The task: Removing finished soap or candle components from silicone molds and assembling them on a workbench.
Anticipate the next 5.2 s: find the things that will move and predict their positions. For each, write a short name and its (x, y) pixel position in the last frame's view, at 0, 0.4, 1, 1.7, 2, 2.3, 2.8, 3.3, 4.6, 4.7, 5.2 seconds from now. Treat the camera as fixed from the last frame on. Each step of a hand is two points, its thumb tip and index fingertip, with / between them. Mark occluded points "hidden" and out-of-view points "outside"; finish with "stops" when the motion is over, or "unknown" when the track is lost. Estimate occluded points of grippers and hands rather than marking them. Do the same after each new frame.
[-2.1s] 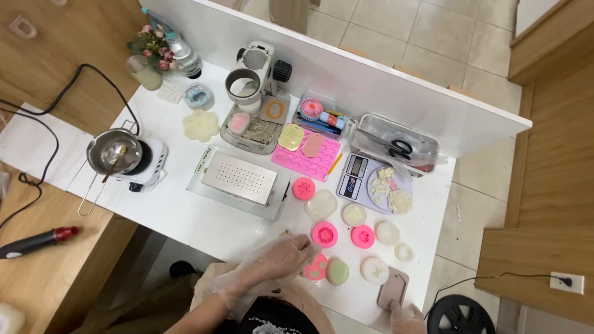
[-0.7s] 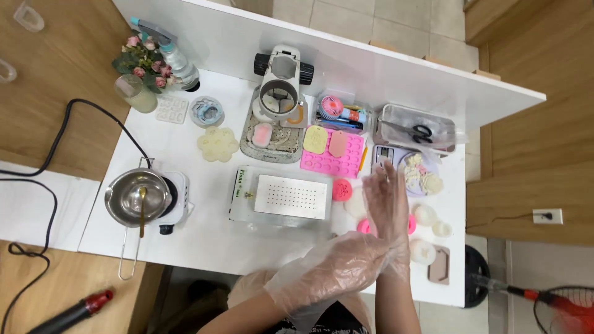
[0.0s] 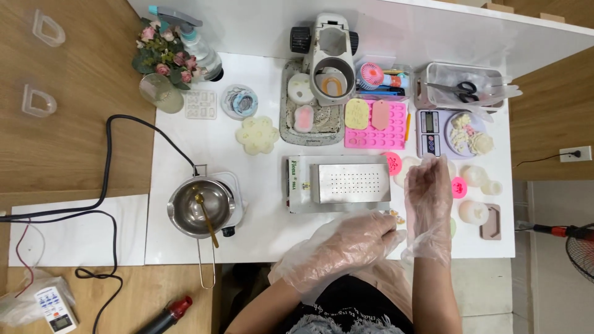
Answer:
small white mold with orange figure: (397, 218) (397, 218) (397, 218) (410, 218) (473, 173) (549, 160) outside (592, 162) (425, 153) (423, 153) (405, 196)
left hand: (399, 236)/(393, 232) (334, 201)/(323, 210) (316, 204)/(313, 211) (358, 213)/(352, 218) (398, 153)/(397, 139) (440, 124)/(470, 104) (547, 140)/(548, 93) (543, 155)/(523, 106) (439, 160)/(436, 129) (436, 159)/(434, 130) (394, 199)/(395, 187)
right hand: (445, 159)/(435, 161) (448, 166)/(439, 172) (404, 198)/(416, 184) (386, 216)/(396, 207) (424, 170)/(440, 157) (527, 166)/(535, 138) (548, 216)/(526, 186) (576, 238)/(524, 199) (458, 204)/(447, 188) (460, 203)/(451, 185) (422, 209)/(442, 180)

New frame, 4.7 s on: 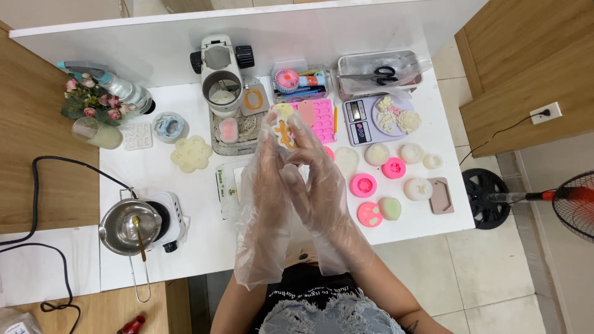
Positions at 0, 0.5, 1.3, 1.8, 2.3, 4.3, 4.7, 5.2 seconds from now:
taupe rectangular silicone mold: (440, 196) (440, 196) (440, 196) (440, 196) (440, 196) (445, 152) (274, 186) (277, 176)
small white mold with orange figure: (283, 135) (335, 186) (332, 197) stops
blue oval frame piece: (169, 126) (169, 126) (169, 126) (169, 126) (156, 118) (208, 193) (232, 190) (261, 176)
left hand: (264, 134)/(279, 111) (314, 189)/(320, 178) (320, 220)/(317, 215) (328, 222)/(329, 217) (193, 135)/(166, 115) (222, 194)/(190, 183) (245, 203)/(224, 176) (273, 188)/(259, 159)
right hand: (285, 170)/(289, 156) (327, 192)/(342, 161) (334, 188)/(344, 173) (315, 136)/(312, 133) (355, 142)/(351, 149) (425, 193)/(426, 176) (281, 179)/(279, 169) (311, 162)/(313, 147)

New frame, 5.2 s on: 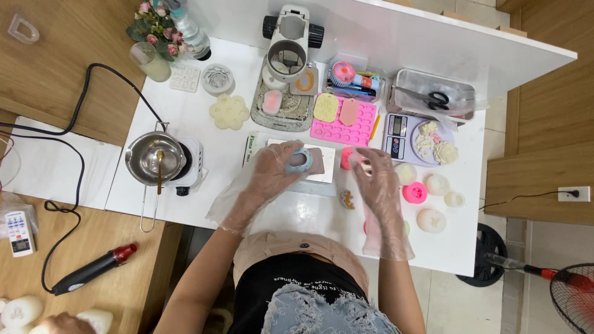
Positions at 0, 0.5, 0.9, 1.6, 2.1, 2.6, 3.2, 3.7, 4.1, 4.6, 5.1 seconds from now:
round pink mold with green shapes: (376, 233) (376, 233) (376, 233) (372, 234) (365, 228) (380, 194) (354, 209) (353, 233) (364, 235) (372, 232) (367, 239)
translucent leaf mold: (400, 232) (400, 232) (400, 232) (400, 232) (400, 232) (400, 232) (400, 232) (400, 232) (400, 232) (403, 231) (408, 157)
green leaf-shaped soap: (400, 232) (400, 232) (400, 232) (400, 232) (400, 232) (400, 232) (400, 232) (400, 232) (400, 232) (403, 231) (407, 155)
left hand: (305, 175)/(301, 144) (308, 180)/(310, 152) (307, 184)/(311, 151) (327, 198)/(322, 167) (347, 211)/(341, 187) (364, 190)/(373, 187) (357, 205)/(355, 207) (355, 231)/(352, 233) (368, 237)/(367, 236) (370, 242)/(363, 224) (409, 161)/(404, 148)
right hand: (351, 163)/(356, 150) (414, 216)/(421, 209) (389, 247)/(402, 227) (382, 237)/(380, 219) (359, 239)/(377, 217) (365, 207)/(406, 180) (380, 250)/(396, 234) (377, 245)/(400, 228) (380, 245)/(400, 228) (390, 233)/(408, 221) (391, 185)/(447, 143)

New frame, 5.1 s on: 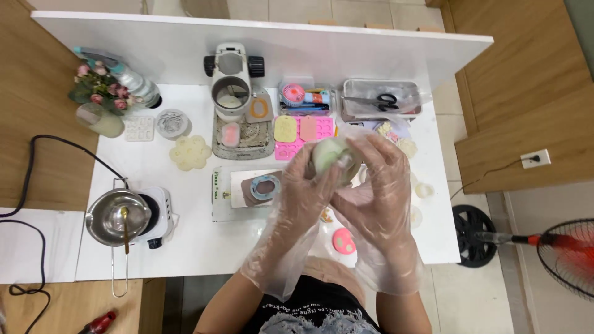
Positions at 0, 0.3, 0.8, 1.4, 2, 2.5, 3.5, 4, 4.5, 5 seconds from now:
translucent leaf mold: (332, 160) (275, 132) (301, 213) (310, 216) (309, 162) (317, 165) (315, 154) (311, 157) stops
green leaf-shaped soap: (329, 158) (274, 132) (300, 213) (309, 216) (309, 164) (317, 164) (315, 154) (310, 156) (315, 154) (313, 149)
left hand: (339, 163)/(335, 151) (283, 128)/(289, 122) (309, 216)/(317, 194) (321, 218)/(331, 211) (303, 139)/(313, 136) (299, 132)/(317, 140) (296, 136)/(307, 140) (285, 136)/(303, 142) (290, 136)/(313, 144) (311, 157)/(316, 137)
right hand: (324, 189)/(355, 140) (324, 157)/(344, 113) (338, 110)/(363, 93) (390, 114)/(364, 118) (331, 136)/(320, 145) (351, 136)/(332, 146) (341, 138)/(326, 146) (350, 137)/(331, 156) (355, 138)/(332, 151) (353, 140)/(326, 141)

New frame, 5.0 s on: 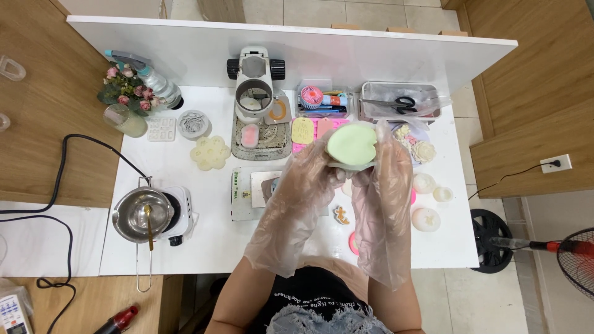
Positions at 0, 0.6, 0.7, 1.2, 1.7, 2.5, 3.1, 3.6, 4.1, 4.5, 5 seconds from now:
translucent leaf mold: (353, 157) (348, 159) (352, 157) (347, 159) (372, 138) (373, 149) (396, 149) (404, 190) (401, 208) (397, 229) (398, 229)
green leaf-shaped soap: (353, 146) (348, 139) (352, 136) (340, 133) (341, 136) (310, 156) (312, 149) (318, 150) (319, 153) (317, 160) (317, 171)
left hand: (344, 154)/(347, 135) (329, 140)/(347, 133) (333, 141)/(349, 132) (331, 138)/(342, 127) (331, 129)/(344, 120) (298, 134)/(324, 141) (286, 133)/(317, 134) (337, 165)/(305, 115) (332, 165)/(315, 129) (328, 167)/(313, 140) (329, 172)/(319, 154)
right hand: (390, 137)/(359, 139) (374, 138)/(351, 129) (377, 137)/(353, 127) (368, 129)/(346, 129) (375, 130)/(370, 133) (403, 140)/(385, 149) (429, 137)/(403, 154) (424, 190)/(405, 192) (409, 211)/(399, 211) (405, 232)/(398, 234) (409, 228)/(401, 231)

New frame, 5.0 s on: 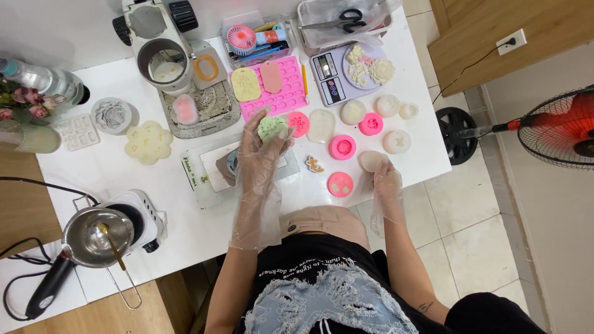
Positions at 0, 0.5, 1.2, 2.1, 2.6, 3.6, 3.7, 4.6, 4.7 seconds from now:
green leaf-shaped soap: (272, 129) (287, 134) (288, 109) (277, 54) (282, 55) stops
left hand: (281, 132)/(266, 111) (248, 127)/(283, 117) (243, 135)/(252, 116) (189, 104)/(219, 114) (193, 121)/(218, 123) (174, 141)/(201, 138) (174, 139)/(202, 137) (179, 137)/(204, 135) (177, 133)/(202, 132)
right hand: (384, 157)/(376, 161) (363, 143)/(382, 127) (285, 130)/(285, 84) (277, 66)/(274, 37) (261, 92)/(260, 84) (259, 104)/(260, 102) (261, 105)/(259, 102) (268, 30)/(271, 34) (272, 29)/(270, 31)

